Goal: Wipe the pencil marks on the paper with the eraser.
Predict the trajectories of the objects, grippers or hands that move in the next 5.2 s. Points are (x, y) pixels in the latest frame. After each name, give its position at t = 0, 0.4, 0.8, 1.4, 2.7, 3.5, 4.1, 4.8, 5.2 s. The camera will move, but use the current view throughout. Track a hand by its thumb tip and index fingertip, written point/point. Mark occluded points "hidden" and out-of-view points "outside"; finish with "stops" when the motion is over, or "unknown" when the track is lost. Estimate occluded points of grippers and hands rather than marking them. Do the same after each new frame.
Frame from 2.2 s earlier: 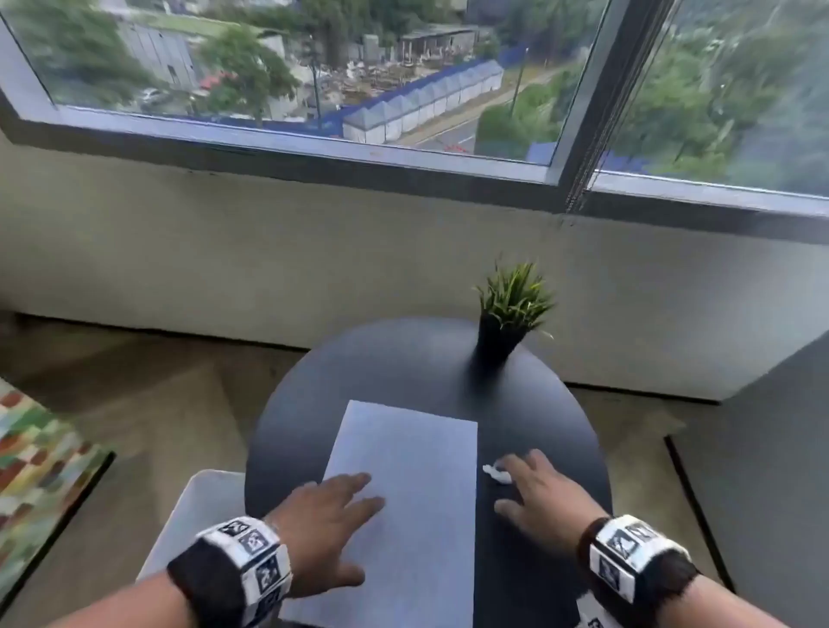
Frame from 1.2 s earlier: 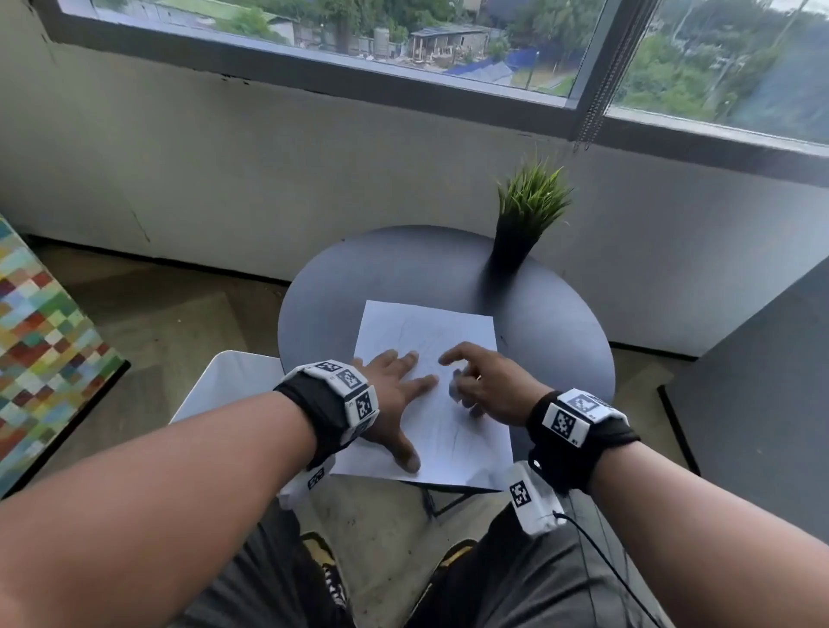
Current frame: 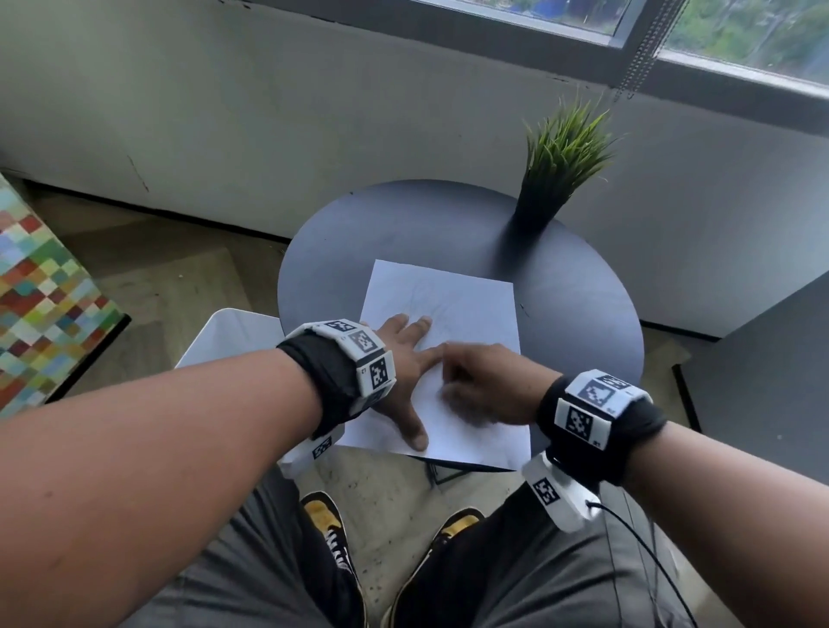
left hand: (421, 444)/(447, 339) (421, 444)/(449, 339) (421, 444)/(453, 340) (424, 450)/(464, 349) (454, 443)/(474, 349) (448, 453)/(477, 345) (443, 455)/(476, 346) (465, 450)/(488, 355) (461, 455)/(486, 355)
right hand: (449, 390)/(456, 385) (444, 401)/(445, 397) (469, 363)/(473, 357) (479, 366)/(479, 358) (500, 369)/(502, 361) (471, 435)/(461, 423) (457, 439)/(459, 426) (499, 378)/(509, 373) (500, 401)/(494, 385)

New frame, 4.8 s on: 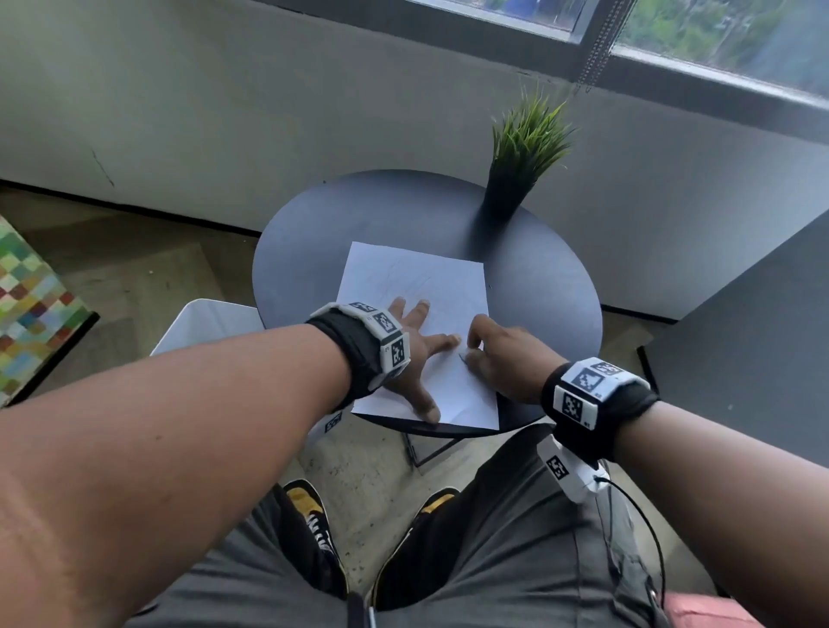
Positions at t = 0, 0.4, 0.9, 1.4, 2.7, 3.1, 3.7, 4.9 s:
white sheet of paper with pencil marks: (417, 331) (417, 333) (417, 333) (412, 335) (418, 348) (414, 348) (421, 351) (424, 348)
small white eraser: (464, 354) (463, 350) (463, 347) (463, 343) hidden hidden hidden (446, 364)
left hand: (436, 420)/(456, 332) (432, 424)/(455, 333) (433, 423)/(457, 332) (432, 420)/(443, 324) (398, 425)/(433, 325) (391, 424)/(432, 326) (402, 430)/(427, 327) (397, 427)/(433, 324)
right hand: (466, 352)/(476, 347) (467, 372)/(461, 359) (460, 382)/(458, 368) (466, 341)/(473, 339) (465, 340)/(467, 333) (449, 361)/(445, 352) (446, 376)/(447, 365) (452, 370)/(453, 363)

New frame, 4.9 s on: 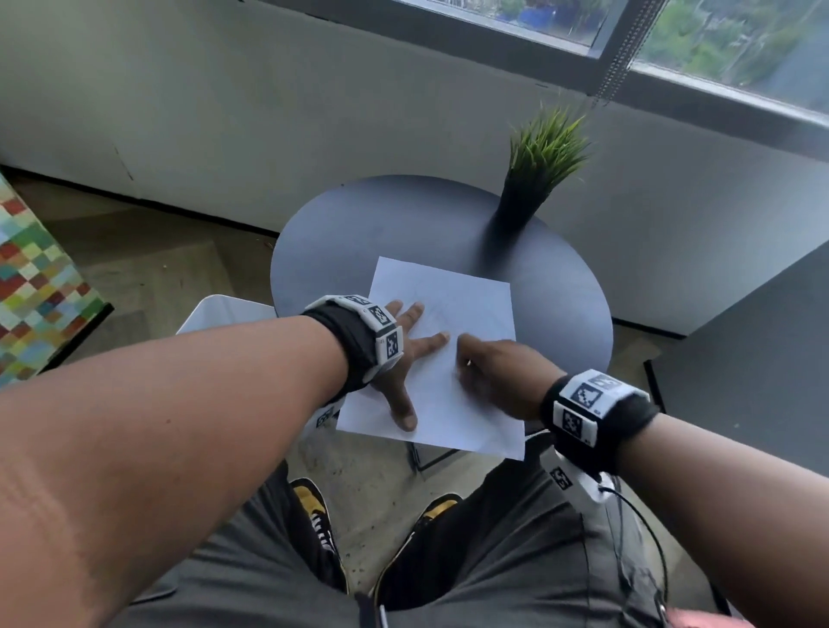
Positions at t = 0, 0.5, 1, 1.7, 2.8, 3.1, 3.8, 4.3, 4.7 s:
white sheet of paper with pencil marks: (438, 352) (438, 349) (443, 355) (442, 351) (445, 354) (445, 353) (447, 353) (460, 348) (465, 347)
small white eraser: (460, 369) hidden hidden hidden (448, 367) (454, 367) (469, 365) (479, 364) (441, 361)
left hand: (409, 429)/(447, 329) (416, 429)/(440, 325) (401, 421)/(428, 323) (402, 423)/(430, 323) (408, 425)/(436, 324) (408, 425)/(439, 327) (414, 428)/(452, 331) (410, 414)/(420, 324) (406, 414)/(420, 320)
right hand: (465, 375)/(467, 368) (473, 357)/(481, 354) (427, 403)/(430, 395) (426, 387)/(422, 380) (453, 370)/(452, 364) (437, 369)/(438, 359) (467, 381)/(467, 373) (479, 361)/(488, 359) (442, 354)/(448, 351)

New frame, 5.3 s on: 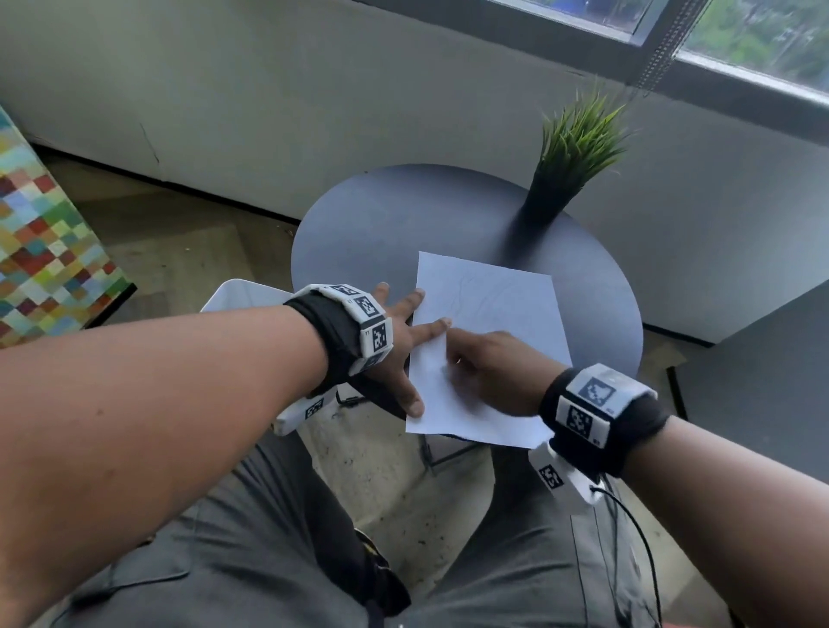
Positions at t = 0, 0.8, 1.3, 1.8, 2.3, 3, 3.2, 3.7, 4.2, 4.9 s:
white sheet of paper with pencil marks: (491, 346) (491, 348) (491, 348) (498, 368) (499, 371) (497, 370) (498, 370) (498, 371) (496, 378) (491, 379)
small white eraser: hidden hidden (466, 345) (436, 379) (447, 344) (453, 345) (455, 345) (455, 349) (455, 353) hidden
right hand: (460, 369)/(459, 362) (475, 355)/(475, 350) (465, 343)/(475, 339) (440, 373)/(444, 367) (450, 346)/(450, 337) (440, 365)/(434, 349) (458, 341)/(467, 337) (442, 392)/(442, 385) (459, 351)/(461, 345) (447, 393)/(441, 385)

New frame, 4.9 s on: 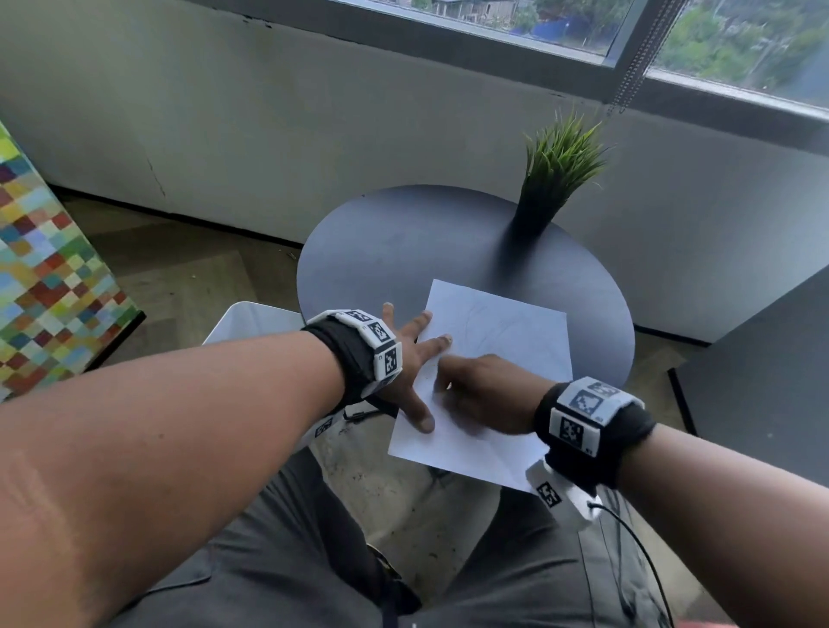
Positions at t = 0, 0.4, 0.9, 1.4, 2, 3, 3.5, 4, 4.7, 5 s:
white sheet of paper with pencil marks: (490, 382) (490, 381) (491, 378) (492, 377) (492, 377) (492, 379) (491, 378) (490, 377) (501, 416) (503, 417)
small white eraser: hidden hidden hidden hidden hidden hidden (511, 358) (503, 361) (455, 357) (446, 354)
left hand: (432, 430)/(448, 334) (436, 427)/(456, 331) (438, 427)/(456, 329) (441, 428)/(459, 329) (440, 428)/(467, 334) (439, 430)/(474, 339) (472, 422)/(468, 342) (452, 414)/(459, 330) (439, 416)/(446, 323) (440, 419)/(447, 325)
right hand: (449, 397)/(442, 390) (465, 381)/(467, 374) (476, 358)/(480, 352) (467, 376)/(467, 370) (468, 406)/(461, 400) (467, 404)/(459, 391) (513, 354)/(521, 354) (502, 359)/(510, 359) (456, 354)/(461, 351) (451, 353)/(452, 349)

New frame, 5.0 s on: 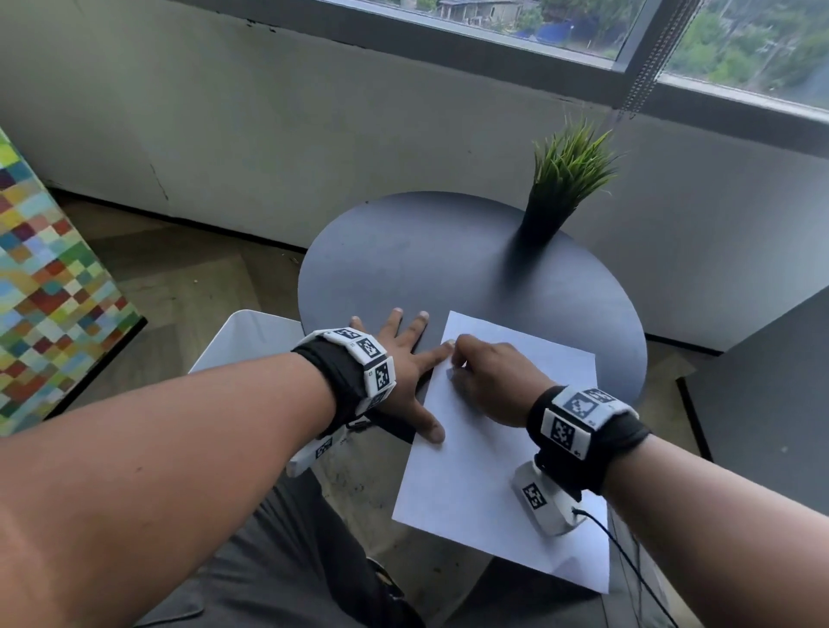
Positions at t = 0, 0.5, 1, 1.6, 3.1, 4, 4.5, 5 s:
small white eraser: (452, 370) hidden hidden hidden (484, 380) (493, 375) hidden hidden
left hand: (445, 440)/(453, 338) (446, 440)/(456, 339) (444, 441)/(453, 340) (443, 441)/(454, 341) (443, 444)/(465, 344) (467, 436)/(463, 345) (464, 440)/(480, 348) (465, 438)/(479, 347)
right hand: (457, 369)/(458, 364) (460, 372)/(460, 366) (457, 387)/(461, 376) (458, 367)/(462, 362) (492, 380)/(494, 371) (495, 375)/(500, 370) (492, 429)/(482, 421) (506, 382)/(508, 377)

